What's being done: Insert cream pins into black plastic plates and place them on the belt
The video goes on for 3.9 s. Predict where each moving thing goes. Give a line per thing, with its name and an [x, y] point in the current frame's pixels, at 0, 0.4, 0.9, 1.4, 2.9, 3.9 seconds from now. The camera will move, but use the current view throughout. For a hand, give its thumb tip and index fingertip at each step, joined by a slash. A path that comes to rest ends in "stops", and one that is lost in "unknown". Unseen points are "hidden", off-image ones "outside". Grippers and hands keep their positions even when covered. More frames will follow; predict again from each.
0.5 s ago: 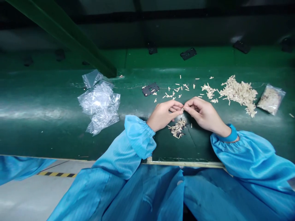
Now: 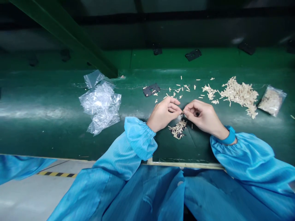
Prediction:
small black plastic piece with cream pin: [183, 113] [183, 110] [182, 109] [183, 112] [186, 107] [184, 110]
left hand: [181, 113]/[179, 105] [181, 109]/[181, 111] [175, 105]/[177, 107] [180, 111]/[182, 112] [178, 108]/[180, 110] [181, 109]/[181, 111]
right hand: [184, 112]/[185, 114] [184, 109]/[185, 110] [186, 109]/[186, 110] [185, 111]/[185, 113] [189, 107]/[189, 108] [185, 109]/[187, 111]

